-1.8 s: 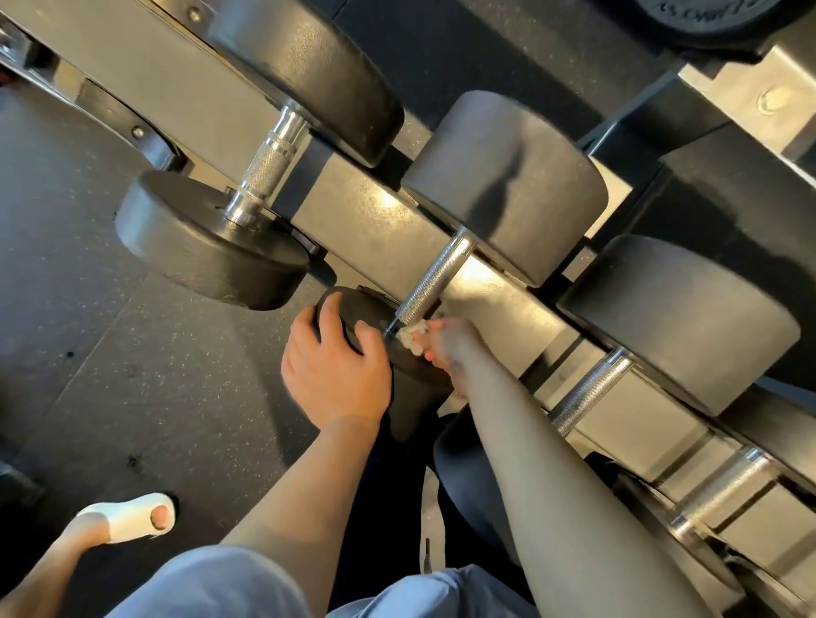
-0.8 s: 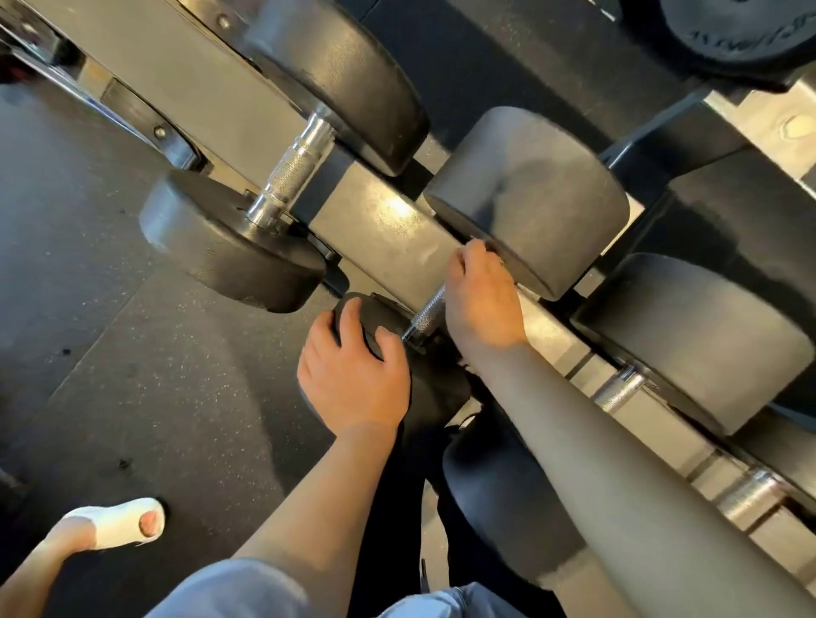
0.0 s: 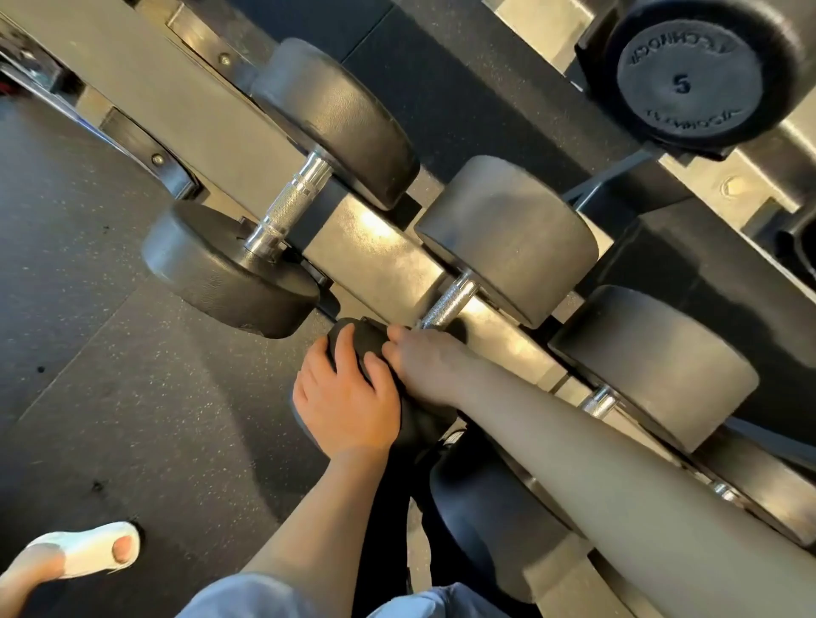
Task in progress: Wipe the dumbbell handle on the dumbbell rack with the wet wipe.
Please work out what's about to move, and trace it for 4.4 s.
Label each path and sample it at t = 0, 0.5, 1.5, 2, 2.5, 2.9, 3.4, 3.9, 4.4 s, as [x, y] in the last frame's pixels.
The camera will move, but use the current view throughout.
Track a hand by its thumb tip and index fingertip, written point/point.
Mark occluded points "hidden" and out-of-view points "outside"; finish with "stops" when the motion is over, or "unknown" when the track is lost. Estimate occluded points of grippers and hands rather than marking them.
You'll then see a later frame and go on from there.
white wet wipe: hidden [415, 348] [463, 300] [471, 299] [457, 317] [411, 348] [290, 206] [270, 192] [252, 210]
left hand: [363, 355]/[345, 334] [363, 354]/[345, 332] [369, 354]/[349, 327] [367, 354]/[350, 330] [363, 352]/[354, 327] [261, 345]/[249, 328] [212, 213]/[180, 195] [194, 220]/[187, 208] [185, 220]/[178, 204]
right hand: [396, 357]/[394, 355] [432, 351]/[408, 329] [460, 284]/[468, 285] [466, 294]/[472, 296] [454, 315]/[451, 302] [398, 325]/[401, 328] [297, 202]/[293, 189] [288, 203]/[285, 203] [250, 210]/[255, 222]

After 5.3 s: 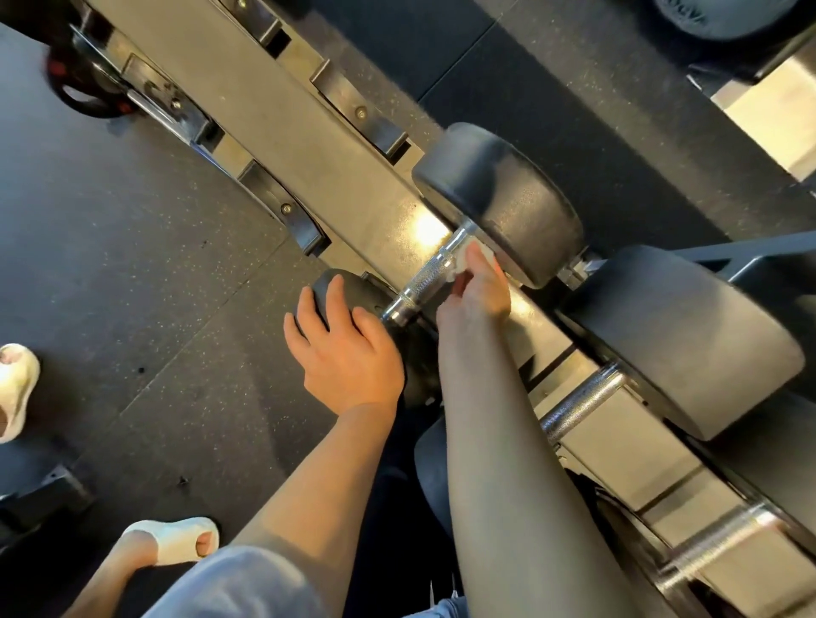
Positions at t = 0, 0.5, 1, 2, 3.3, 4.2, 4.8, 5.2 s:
white wet wipe: [469, 256] [467, 255] [463, 266] [417, 250] [474, 258] [396, 318] [391, 319] [404, 326]
left hand: [349, 314]/[332, 281] [350, 312]/[334, 281] [351, 314]/[333, 281] [351, 316]/[337, 283] [346, 311]/[330, 279] [347, 306]/[332, 276] [359, 303]/[332, 270] [370, 313]/[336, 276]
right hand: [456, 246]/[468, 245] [455, 245]/[465, 242] [471, 263]/[462, 260] [432, 249]/[435, 212] [472, 270]/[467, 266] [407, 316]/[404, 334] [405, 314]/[397, 335] [419, 315]/[415, 339]

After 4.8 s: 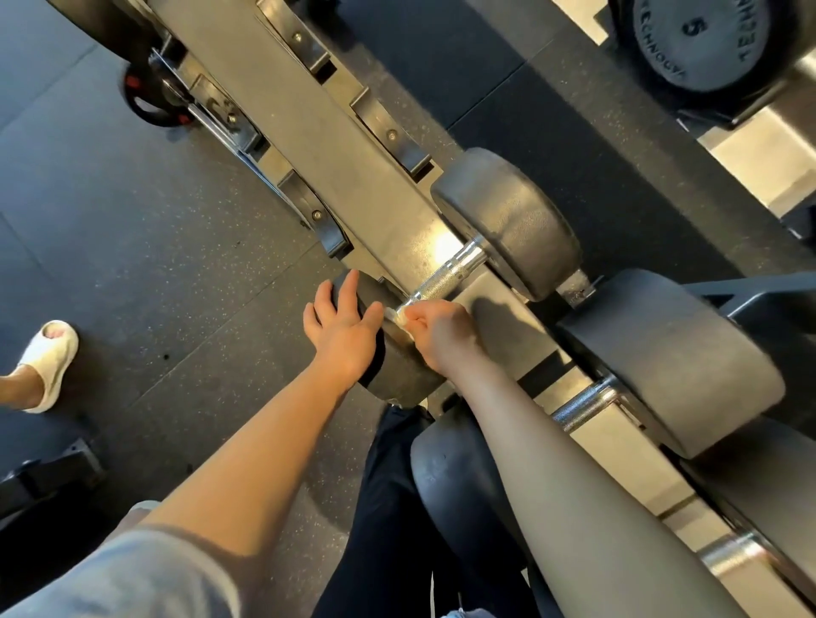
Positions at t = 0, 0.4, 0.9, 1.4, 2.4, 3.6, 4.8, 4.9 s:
white wet wipe: [400, 317] [411, 321] [214, 291] [8, 17] outside outside outside outside
left hand: [372, 299]/[352, 269] [382, 308]/[355, 274] [85, 326]/[90, 328] outside outside outside outside outside
right hand: [413, 314]/[405, 332] [426, 314]/[419, 333] [230, 299]/[232, 300] [19, 32]/[5, 5] outside outside outside outside

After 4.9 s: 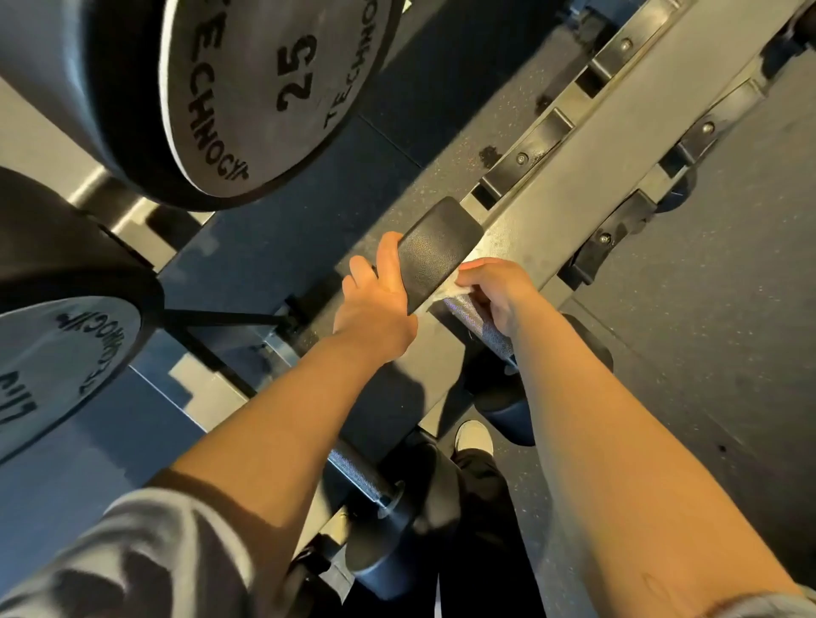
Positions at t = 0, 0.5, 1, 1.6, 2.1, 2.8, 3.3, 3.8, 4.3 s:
white wet wipe: [447, 288] [443, 287] [444, 290] [447, 296] [434, 298] [508, 358] [469, 377] [501, 363] [505, 363]
left hand: [417, 314]/[400, 235] [418, 314]/[398, 236] [412, 312]/[397, 233] [421, 312]/[399, 235] [415, 316]/[399, 234] [410, 310]/[395, 233] [408, 312]/[392, 231] [440, 384]/[391, 326] [457, 493]/[428, 483]
right hand: [457, 288]/[459, 273] [434, 290]/[451, 273] [438, 299]/[446, 289] [443, 294]/[451, 276] [443, 293]/[449, 283] [511, 351]/[523, 340] [483, 371]/[494, 351] [520, 357]/[539, 352] [522, 342]/[533, 346]

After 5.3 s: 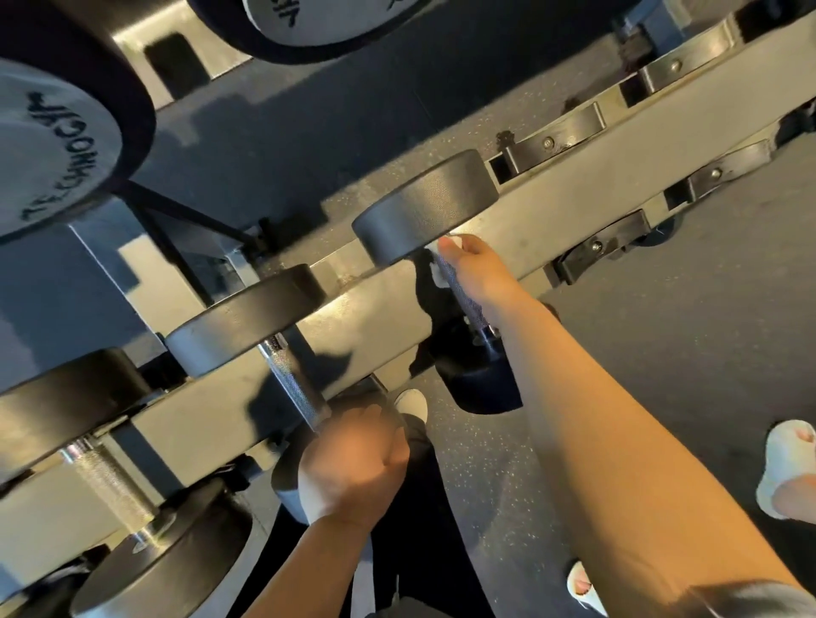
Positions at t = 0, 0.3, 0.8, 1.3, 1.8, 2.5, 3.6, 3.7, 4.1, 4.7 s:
white wet wipe: [442, 264] [456, 276] [476, 267] [440, 277] hidden hidden [321, 429] [324, 429] [338, 426] [329, 431]
left hand: [392, 433]/[370, 421] [391, 430]/[372, 422] [393, 430]/[371, 422] [395, 433]/[373, 428] [300, 420]/[307, 402] [181, 522]/[188, 497] [316, 500]/[296, 455] [312, 495]/[293, 453] [312, 495]/[295, 452] [239, 494]/[229, 463]
right hand: [431, 241]/[430, 251] [464, 259]/[448, 263] [477, 259]/[457, 250] [457, 326]/[446, 304] [452, 331]/[456, 316] [304, 460]/[316, 444] [320, 438]/[332, 430] [317, 437]/[330, 419] [333, 424]/[352, 420] [332, 421]/[346, 418]

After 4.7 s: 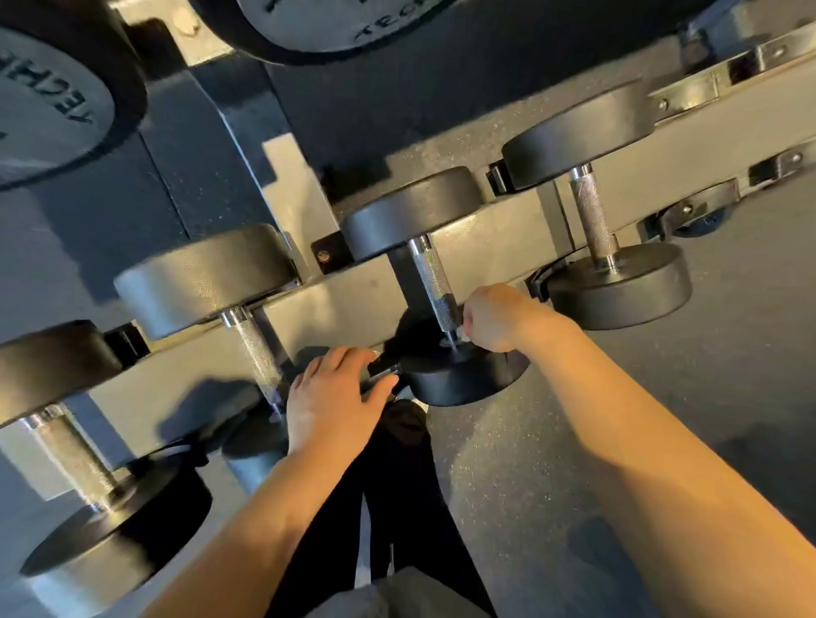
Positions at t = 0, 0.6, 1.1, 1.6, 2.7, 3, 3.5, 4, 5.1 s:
white wet wipe: [460, 333] [453, 306] [447, 282] [420, 250] [408, 248] [422, 245] [435, 246] [445, 250] [433, 288]
left hand: [395, 370]/[374, 347] [366, 383]/[352, 376] [355, 363]/[355, 355] [424, 228]/[387, 187] [415, 220]/[394, 182] stops
right hand: [468, 322]/[475, 324] [412, 332]/[408, 330] [440, 275]/[445, 272] [419, 247]/[426, 235] [419, 254]/[420, 249] [403, 241]/[429, 238] [431, 243]/[419, 246] [431, 250]/[445, 231] [443, 282]/[440, 287]

